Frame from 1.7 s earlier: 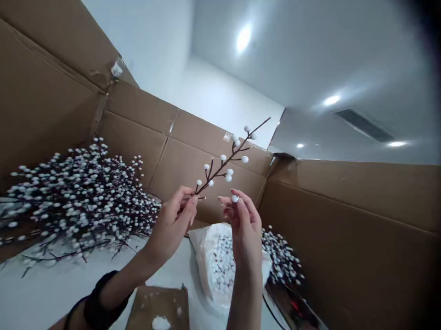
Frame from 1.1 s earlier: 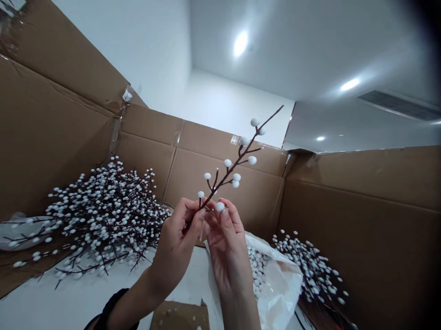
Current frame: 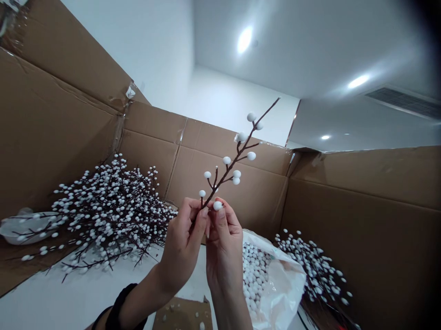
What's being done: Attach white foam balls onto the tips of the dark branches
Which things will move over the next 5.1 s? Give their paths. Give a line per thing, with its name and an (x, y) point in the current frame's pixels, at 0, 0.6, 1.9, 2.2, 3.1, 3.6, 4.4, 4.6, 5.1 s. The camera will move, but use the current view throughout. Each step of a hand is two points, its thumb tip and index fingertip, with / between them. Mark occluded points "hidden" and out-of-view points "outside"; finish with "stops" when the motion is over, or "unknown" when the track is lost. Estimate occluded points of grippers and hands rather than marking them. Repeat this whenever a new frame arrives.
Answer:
dark branch with white foam balls: (227, 171) (221, 169) (221, 165) (215, 158) (221, 183) (218, 178) (231, 192) (229, 195) (218, 203)
white foam ball: hidden hidden hidden hidden hidden hidden (232, 210) (233, 211) (223, 222)
left hand: (205, 210)/(208, 214) (204, 208)/(207, 215) (204, 207)/(206, 210) (207, 201)/(206, 204) (209, 210)/(210, 209) (208, 203)/(211, 198) (214, 216)/(215, 205) (216, 219)/(219, 207) (221, 212)/(223, 212)

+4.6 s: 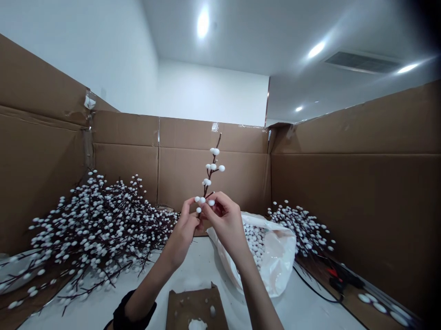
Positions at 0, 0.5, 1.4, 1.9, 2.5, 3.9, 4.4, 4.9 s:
dark branch with white foam balls: (206, 188) (193, 199) (182, 199) (190, 203) stops
white foam ball: (211, 203) (202, 216) (214, 198) (209, 196) (203, 200) (200, 203) stops
left hand: (198, 214)/(200, 201) (197, 207)/(201, 206) (191, 203)/(190, 203) (199, 206)/(199, 207) (196, 206)/(198, 204) (196, 206)/(197, 209) stops
right hand: (202, 202)/(206, 210) (191, 218)/(199, 226) (218, 192)/(209, 198) (213, 193)/(207, 195) (204, 197)/(200, 198) (201, 200)/(197, 202) stops

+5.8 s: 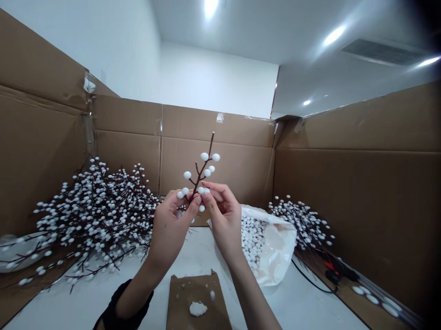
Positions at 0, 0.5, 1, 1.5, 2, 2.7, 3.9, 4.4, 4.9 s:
left hand: (200, 196)/(196, 199) (201, 198)/(198, 199) (202, 198)/(197, 194) (201, 197)/(195, 193) (200, 196)/(195, 201) (198, 198)/(196, 205) (198, 199)/(195, 205) (199, 194)/(195, 197) (207, 201)/(200, 208)
right hand: (205, 192)/(203, 186) (207, 192)/(205, 188) (207, 191)/(205, 187) (204, 190)/(202, 187) (206, 188)/(202, 185) (204, 190)/(201, 187) (205, 191)/(201, 189) (217, 183)/(205, 177) (236, 220)/(239, 220)

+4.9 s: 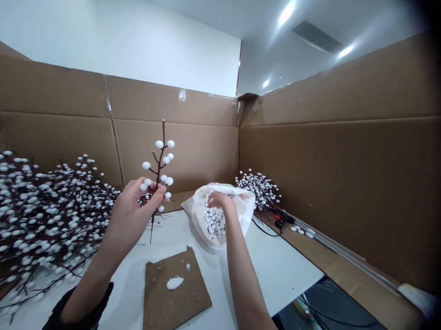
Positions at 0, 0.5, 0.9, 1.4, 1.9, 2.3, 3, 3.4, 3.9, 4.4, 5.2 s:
dark branch with white foam balls: (157, 182) (161, 186) (149, 209) (161, 203) (156, 202) (153, 200) (139, 200) (153, 213) (152, 216) (150, 220) (147, 224)
white foam ball: hidden hidden (184, 178) (171, 184) (169, 187) (167, 188) (168, 181) (170, 175) (165, 176) (161, 178) (160, 181)
left hand: (166, 186)/(160, 195) (169, 189)/(163, 199) (158, 196)/(149, 226) (170, 201)/(167, 223) (153, 184)/(160, 184) (148, 184)/(152, 176) (140, 181)/(140, 188) (156, 187)/(158, 191) stops
right hand: (206, 199)/(208, 199) (204, 201)/(207, 201) (184, 170)/(180, 188) (162, 185)/(156, 191) unknown

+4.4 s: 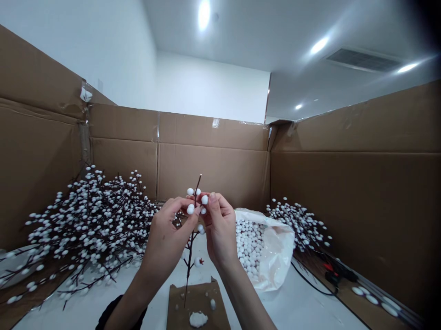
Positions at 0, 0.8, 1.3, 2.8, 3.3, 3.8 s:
white foam ball: (205, 199) (203, 201) (203, 201) (196, 201) (198, 205) hidden
left hand: (199, 206)/(200, 210) (197, 207)/(199, 209) (197, 206)/(199, 208) (197, 205)/(188, 199) (198, 207)/(193, 195) (191, 214)/(194, 193)
right hand: (211, 193)/(202, 203) (209, 192)/(201, 206) (209, 193)/(201, 205) (233, 206)/(233, 215) (233, 224)/(235, 222) (238, 212)/(240, 214)

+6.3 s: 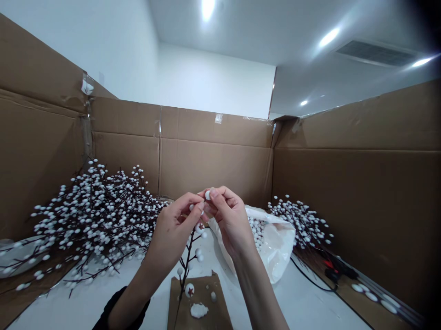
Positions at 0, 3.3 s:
left hand: (204, 204)/(209, 210) (147, 179)/(141, 195)
right hand: (211, 189)/(209, 200) (307, 242)/(298, 232)

